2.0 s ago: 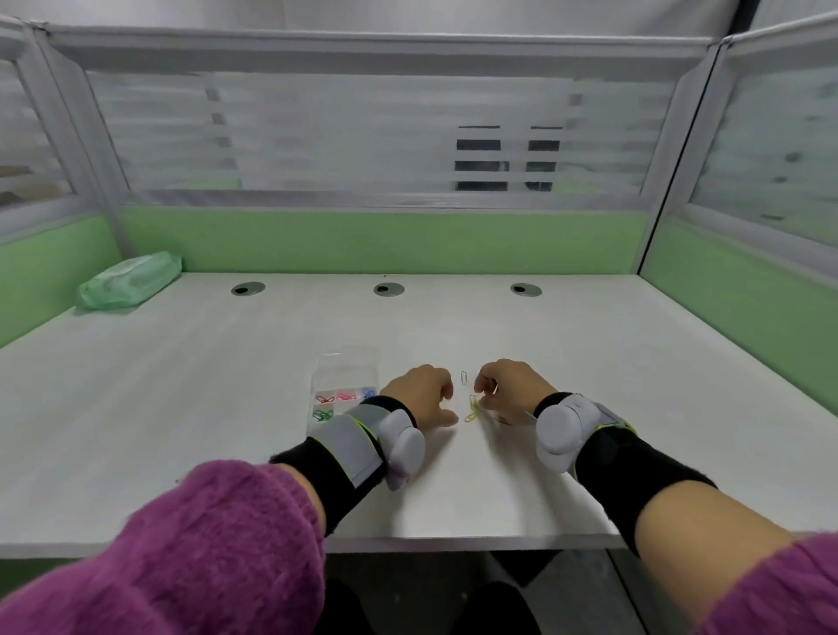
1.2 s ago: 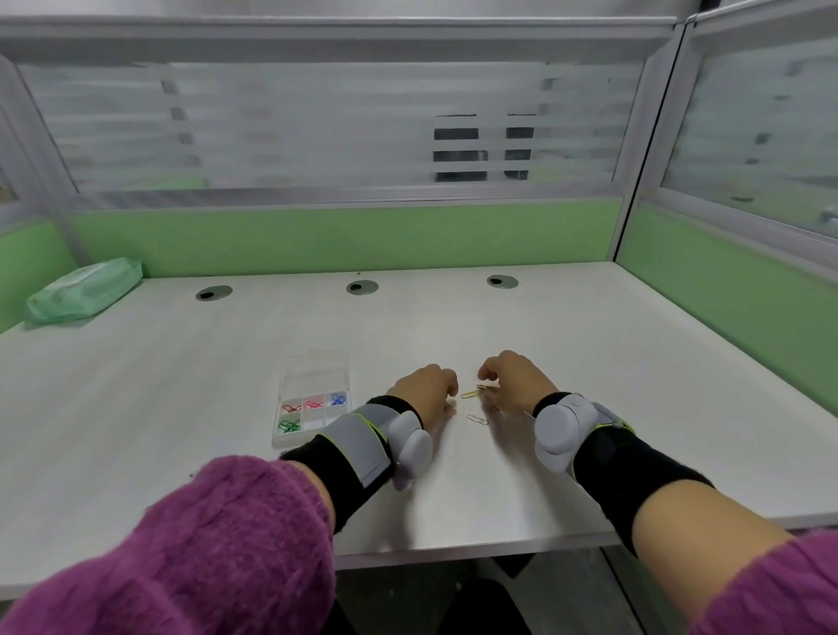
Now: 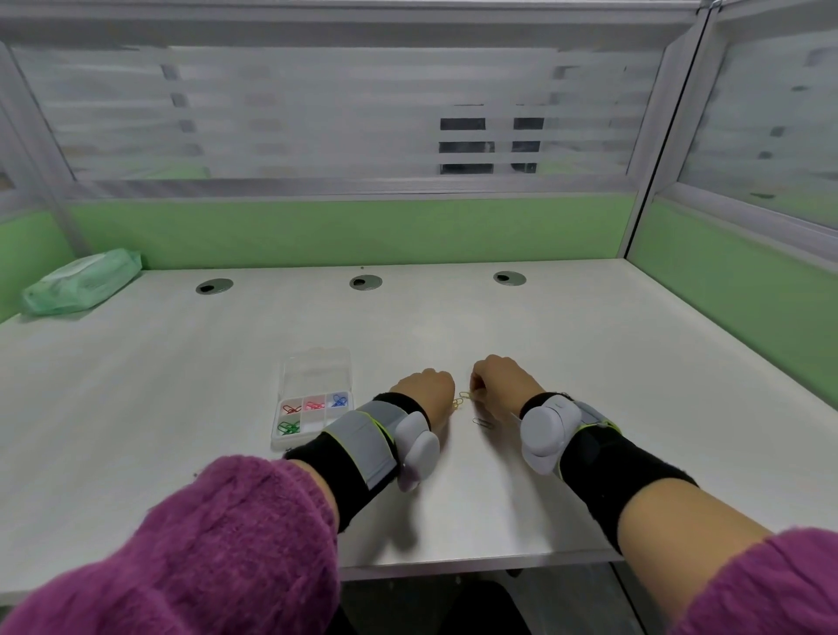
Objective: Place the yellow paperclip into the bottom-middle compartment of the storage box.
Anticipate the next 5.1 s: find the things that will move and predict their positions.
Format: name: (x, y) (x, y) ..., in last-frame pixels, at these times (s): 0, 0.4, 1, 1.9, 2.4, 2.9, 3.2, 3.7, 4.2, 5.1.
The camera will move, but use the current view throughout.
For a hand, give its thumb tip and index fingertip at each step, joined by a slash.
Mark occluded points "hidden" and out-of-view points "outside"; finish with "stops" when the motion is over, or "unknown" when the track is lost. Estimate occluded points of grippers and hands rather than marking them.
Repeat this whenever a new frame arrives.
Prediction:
yellow paperclip: (457, 403) (445, 392) (354, 391) (317, 422) hidden hidden hidden hidden hidden hidden
yellow paperclip: (465, 394) (479, 373) (391, 383) hidden hidden hidden hidden hidden hidden hidden
small bunch of yellow paperclips: hidden (491, 398) (491, 398) (491, 398) (491, 398) (492, 398) (492, 397) (504, 390) (516, 387) (366, 392)
left hand: (437, 396)/(434, 393) (429, 386)/(426, 382) (341, 389)/(340, 392) (306, 409)/(310, 405) (314, 402)/(320, 397) (427, 396)/(430, 390) (452, 397)/(454, 393) (468, 392)/(470, 390) (484, 387)/(489, 377) (325, 390)/(328, 378)
right hand: (485, 387)/(476, 390) (496, 369)/(490, 371) (411, 375)/(403, 380) (342, 398)/(339, 402) (350, 397)/(345, 399) (479, 390)/(475, 384) (495, 397)/(505, 402) (516, 384)/(515, 387) (527, 382)/(529, 386) (380, 386)/(383, 388)

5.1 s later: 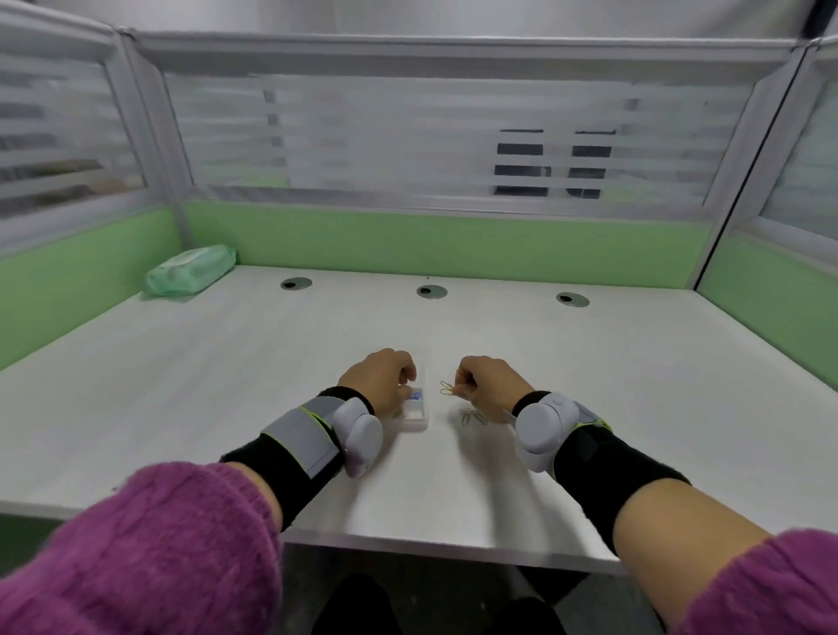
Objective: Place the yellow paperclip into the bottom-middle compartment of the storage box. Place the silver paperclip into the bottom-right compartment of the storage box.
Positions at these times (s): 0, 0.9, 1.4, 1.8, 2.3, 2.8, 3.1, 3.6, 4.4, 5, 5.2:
small bunch of yellow paperclips: (448, 389) (395, 411) hidden hidden hidden hidden hidden hidden hidden hidden hidden
silver paperclip: (478, 418) (478, 418) (478, 418) (478, 418) (485, 419) (480, 423) (479, 422) (488, 431) (461, 408) (426, 395) hidden
left hand: (409, 383)/(410, 373) (372, 392)/(376, 385) (452, 395)/(454, 388) (483, 410)/(485, 395) (465, 407)/(486, 406) (464, 406)/(480, 405) (470, 411)/(488, 407) (473, 414)/(482, 414) (444, 401)/(450, 405) (411, 391)/(417, 395) (413, 395)/(409, 397)
right hand: (459, 386)/(463, 388) (402, 400)/(412, 404) (492, 401)/(494, 402) (535, 424)/(537, 411) (550, 427)/(541, 428) (558, 429)/(550, 432) (560, 438)/(557, 436) (557, 433)/(550, 434) (510, 417)/(499, 420) (481, 406)/(470, 411) (469, 397)/(461, 400)

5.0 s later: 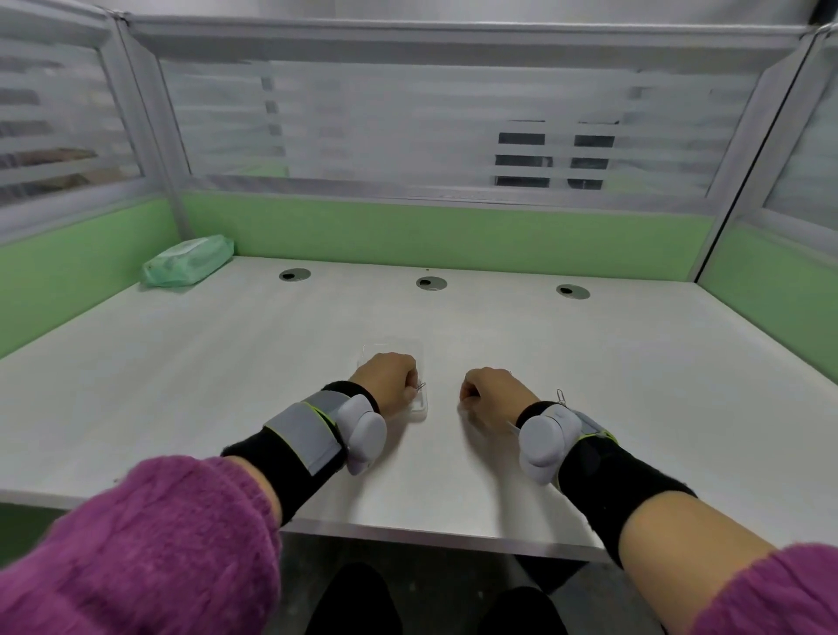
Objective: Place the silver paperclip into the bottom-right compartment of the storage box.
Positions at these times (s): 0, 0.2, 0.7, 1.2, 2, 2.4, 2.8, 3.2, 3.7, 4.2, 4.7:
pair of silver paperclips: (560, 395) (560, 395) (560, 395) (562, 396) (565, 396) (566, 395) (561, 397) (561, 397) (556, 403) (500, 396) (459, 395)
left hand: (406, 381)/(412, 386) (407, 386)/(403, 388) (390, 381)/(389, 380) (458, 387)/(459, 380) (506, 389)/(507, 379) (504, 380)/(505, 366) (511, 375)/(508, 368) (505, 374)/(509, 376) (498, 384)/(502, 380) (446, 383)/(466, 379) (409, 389)/(416, 389)
right hand: (476, 397)/(465, 402) (464, 388)/(456, 390) (418, 385)/(415, 388) (501, 388)/(495, 381) (568, 403)/(558, 385) (568, 397)/(563, 393) (573, 394)/(566, 397) (573, 393)/(569, 401) (569, 397)/(565, 402) (511, 398)/(509, 399) (463, 388)/(474, 390)

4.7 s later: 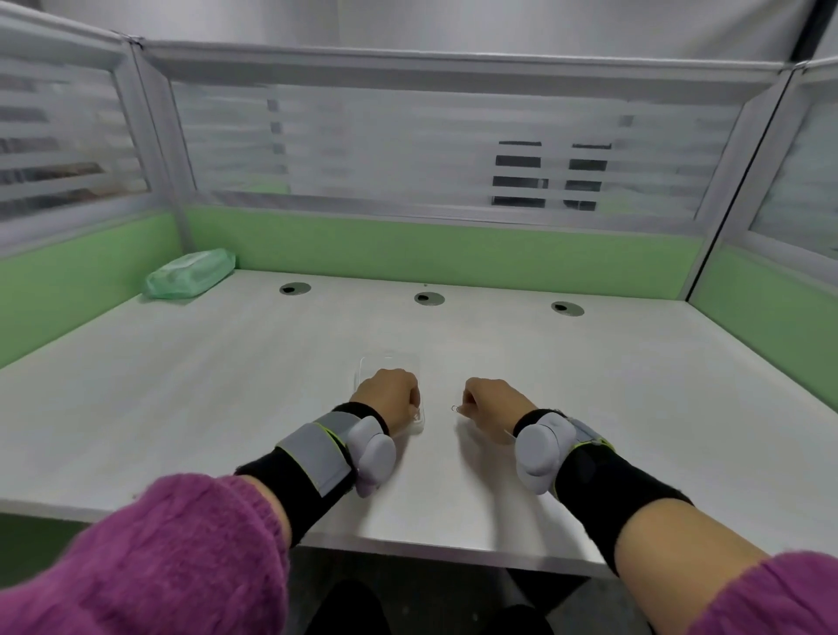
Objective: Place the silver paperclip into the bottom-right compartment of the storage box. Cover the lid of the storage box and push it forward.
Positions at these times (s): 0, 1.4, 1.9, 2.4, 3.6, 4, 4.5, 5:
clear plastic storage box with lid: (390, 391) (390, 391) (390, 395) (394, 397) (397, 404) (396, 400) (449, 356) (483, 312)
left hand: (407, 402)/(413, 403) (350, 381)/(343, 371) (370, 373)/(355, 355) (383, 353)/(387, 357) (380, 410)/(391, 391) (387, 391)/(389, 377) (433, 345)/(429, 334) (463, 309)/(460, 300)
right hand: (459, 402)/(470, 404) (424, 381)/(431, 385) (419, 370)/(429, 385) (415, 341)/(414, 356) (407, 412)/(406, 380) (397, 423)/(403, 371) (452, 374)/(457, 334) (485, 328)/(491, 297)

